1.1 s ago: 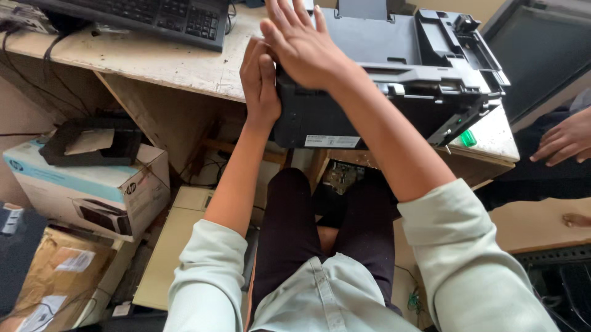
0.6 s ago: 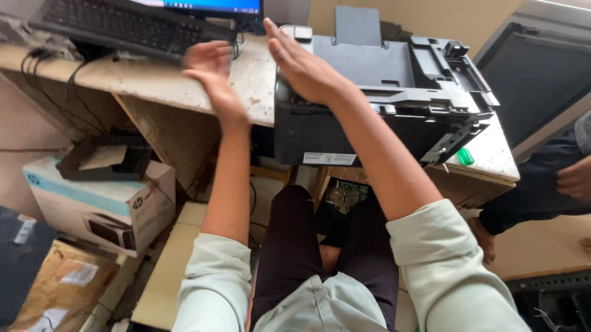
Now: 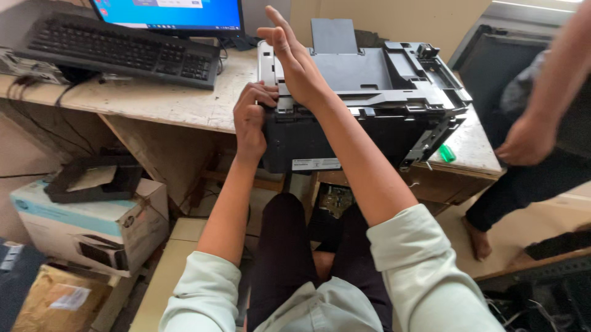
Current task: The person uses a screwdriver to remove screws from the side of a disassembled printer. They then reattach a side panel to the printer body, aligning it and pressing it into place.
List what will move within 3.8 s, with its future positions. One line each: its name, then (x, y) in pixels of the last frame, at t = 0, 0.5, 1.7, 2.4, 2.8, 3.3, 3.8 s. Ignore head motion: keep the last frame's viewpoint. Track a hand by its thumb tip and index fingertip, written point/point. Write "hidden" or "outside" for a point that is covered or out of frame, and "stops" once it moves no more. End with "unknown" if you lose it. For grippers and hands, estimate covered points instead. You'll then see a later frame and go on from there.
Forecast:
black printer body: (358, 106) (353, 109) (351, 105) (346, 105) (337, 97) (326, 96) (337, 89)
left hand: (253, 110)/(272, 107) (280, 100)/(271, 106) (267, 95)/(261, 100) (267, 93)/(262, 98) (263, 91)/(259, 98) (256, 79)/(252, 88) (253, 79)/(251, 90)
right hand: (279, 36)/(270, 6) (279, 37)/(254, 52) (385, 54)/(400, 48) (378, 66)/(397, 57) (403, 64)/(405, 80) (375, 67)/(386, 83) (373, 79)/(388, 85)

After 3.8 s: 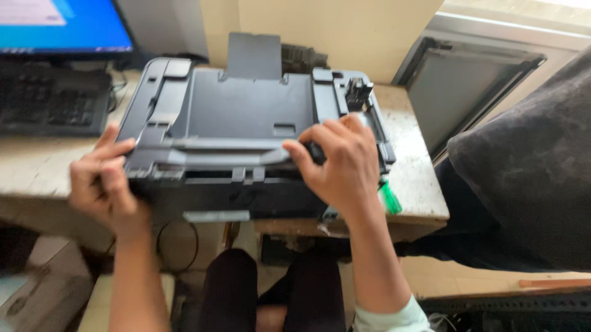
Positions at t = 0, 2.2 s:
black printer body: (254, 138) (265, 156)
right hand: (285, 144)/(306, 147) outside

